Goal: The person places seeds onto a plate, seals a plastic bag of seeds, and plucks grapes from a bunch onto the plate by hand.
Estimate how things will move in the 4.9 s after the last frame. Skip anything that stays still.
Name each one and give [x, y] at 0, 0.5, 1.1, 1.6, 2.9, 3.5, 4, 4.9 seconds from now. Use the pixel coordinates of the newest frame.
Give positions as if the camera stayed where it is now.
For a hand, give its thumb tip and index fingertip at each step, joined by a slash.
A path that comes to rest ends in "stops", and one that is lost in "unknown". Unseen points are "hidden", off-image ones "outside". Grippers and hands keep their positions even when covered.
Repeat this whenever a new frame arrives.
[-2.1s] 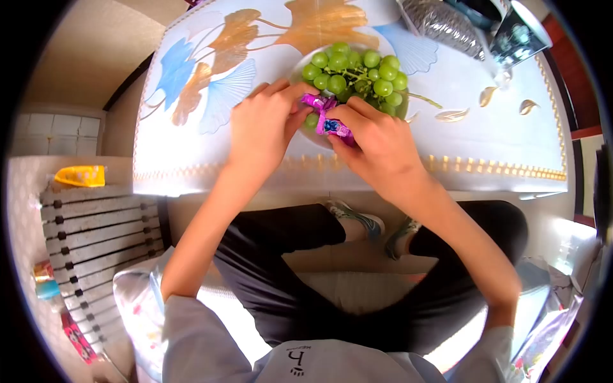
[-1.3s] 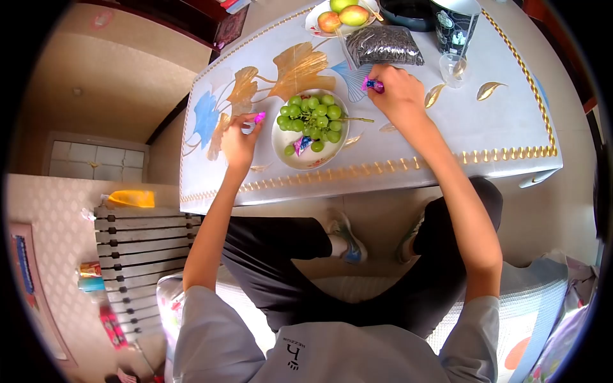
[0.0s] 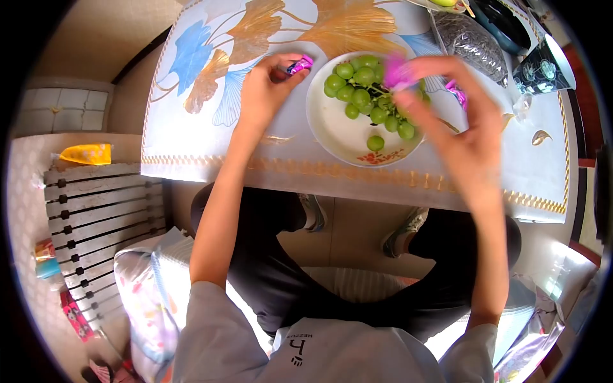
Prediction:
bunch of green grapes: [372, 92] [372, 92] [372, 92] [379, 93] [314, 37] [327, 30] [322, 28] [323, 27]
pink wrapped candy: [300, 65] [337, 44] [356, 45] stops
pink wrapped candy: [398, 73] [492, 100] [492, 115] stops
left hand: [305, 75]/[299, 59] [333, 53]/[336, 36] [325, 70]/[338, 55] [349, 111]/[364, 57] [296, 59]/[285, 24] [317, 51]/[298, 16] [312, 49]/[291, 18] [332, 84]/[338, 73]
right hand: [401, 100]/[411, 77] [493, 109]/[498, 95] [417, 101]/[419, 72] [439, 128]/[437, 104] [365, 33]/[364, 27] [380, 27]/[377, 27] [383, 35]/[374, 10] [364, 95]/[368, 82]

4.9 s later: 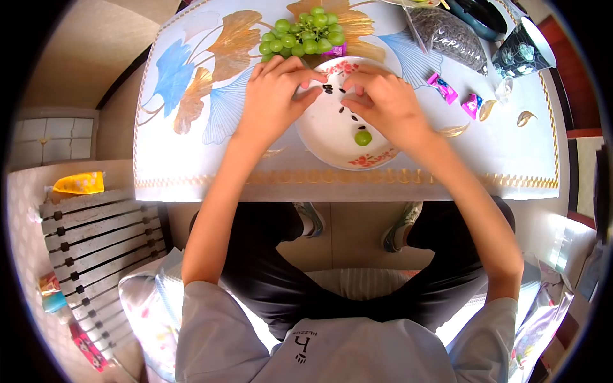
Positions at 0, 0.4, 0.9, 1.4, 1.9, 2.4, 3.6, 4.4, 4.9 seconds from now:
clear zip bag of sunflower seeds: [448, 37] [448, 37] [448, 37] [448, 37] [448, 37] [448, 37] [470, 41] [477, 49] [476, 33]
left hand: [316, 93]/[321, 82] [319, 93]/[318, 88] [321, 92]/[319, 86] [321, 92]/[318, 87] [323, 76]/[322, 70] [334, 77]/[341, 67] [405, 34]/[403, 40] [432, 18]/[427, 27] [443, 8]/[445, 17]
right hand: [348, 100]/[351, 87] [346, 99]/[349, 93] [378, 83]/[379, 75] [388, 96]/[388, 91] [376, 96]/[374, 88] [378, 99]/[367, 83] [425, 36]/[423, 36] [436, 29]/[435, 30] [460, 18]/[461, 17]

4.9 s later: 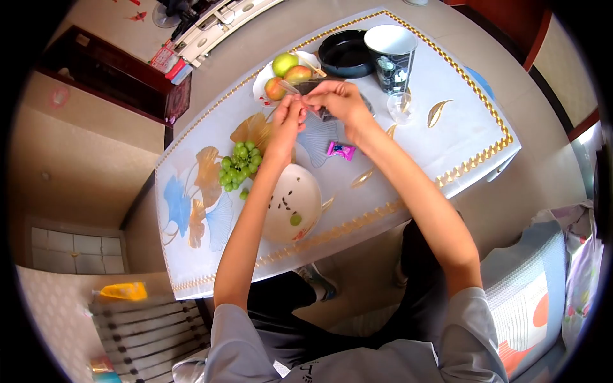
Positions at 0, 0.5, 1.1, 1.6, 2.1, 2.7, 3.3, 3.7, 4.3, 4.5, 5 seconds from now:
clear zip bag of sunflower seeds: [326, 99] [303, 117] [293, 136] stops
left hand: [298, 99]/[304, 103] [267, 122]/[265, 132] [261, 140]/[265, 150] [253, 140]/[253, 161] [249, 133]/[250, 152] [246, 126]/[241, 138] [240, 109]/[235, 134] [223, 122]/[229, 141] [257, 201]/[255, 195] [261, 210]/[258, 203] [267, 211]/[263, 207]
right hand: [305, 102]/[304, 101] [306, 81]/[309, 80] [287, 93]/[295, 93] [287, 91]/[306, 97] [279, 111]/[282, 100] [282, 100]/[283, 100] [291, 68]/[279, 91] [324, 71]/[292, 91] [339, 66]/[329, 68] [260, 155]/[258, 154] [290, 193]/[288, 189]

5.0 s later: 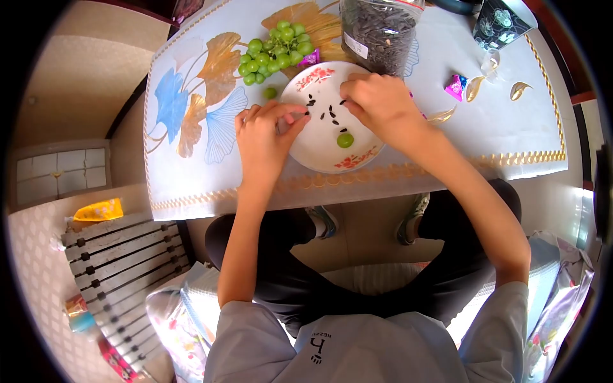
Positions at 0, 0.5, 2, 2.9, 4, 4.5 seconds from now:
left hand: [305, 120]/[301, 113] [302, 119]/[300, 115] [291, 111]/[290, 103] [312, 110]/[309, 97] [307, 98]/[305, 97] [307, 97]/[306, 90]
right hand: [348, 103]/[348, 97] [338, 94]/[322, 78] [333, 86]/[335, 80] [337, 111]/[333, 105] [328, 108]/[326, 103] [323, 112]/[319, 101]

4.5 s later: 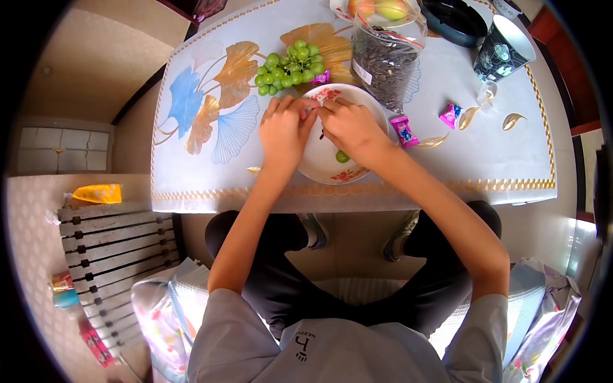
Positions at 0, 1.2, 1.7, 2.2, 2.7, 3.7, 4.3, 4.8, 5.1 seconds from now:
loose black sunflower seeds: [321, 124] [324, 133] [333, 141] [333, 141] [333, 141] [334, 140] [330, 136] [327, 138] [325, 139]
left hand: [314, 113]/[313, 107] [289, 99]/[287, 98] outside [386, 14]/[390, 5] [320, 66]/[322, 39] [324, 141]/[325, 132] [325, 139]/[323, 134] [322, 140]/[320, 136] [320, 141]/[321, 138]
right hand: [327, 129]/[325, 118] [328, 133]/[332, 124] [421, 24]/[426, 15] [433, 22]/[435, 11] [420, 44]/[425, 43] [344, 145]/[337, 133] [335, 137]/[335, 133] [343, 130]/[341, 125] [342, 131]/[344, 125]

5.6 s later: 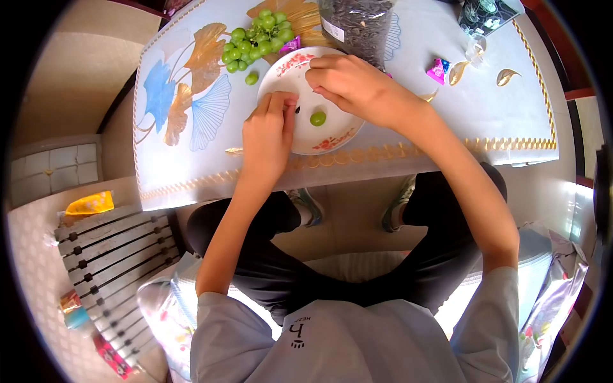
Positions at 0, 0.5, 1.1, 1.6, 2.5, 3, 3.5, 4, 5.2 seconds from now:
left hand: [290, 107]/[292, 103] [302, 110]/[281, 111] [282, 114]/[279, 107] [282, 94]/[280, 90] outside outside [277, 103]/[204, 46] [276, 101]/[228, 58] [277, 96]/[264, 53]
right hand: [317, 89]/[323, 83] [327, 85]/[322, 79] [322, 80]/[312, 77] [311, 60]/[312, 53] outside outside [270, 112]/[280, 109] [281, 107]/[279, 112] [286, 87]/[282, 92]

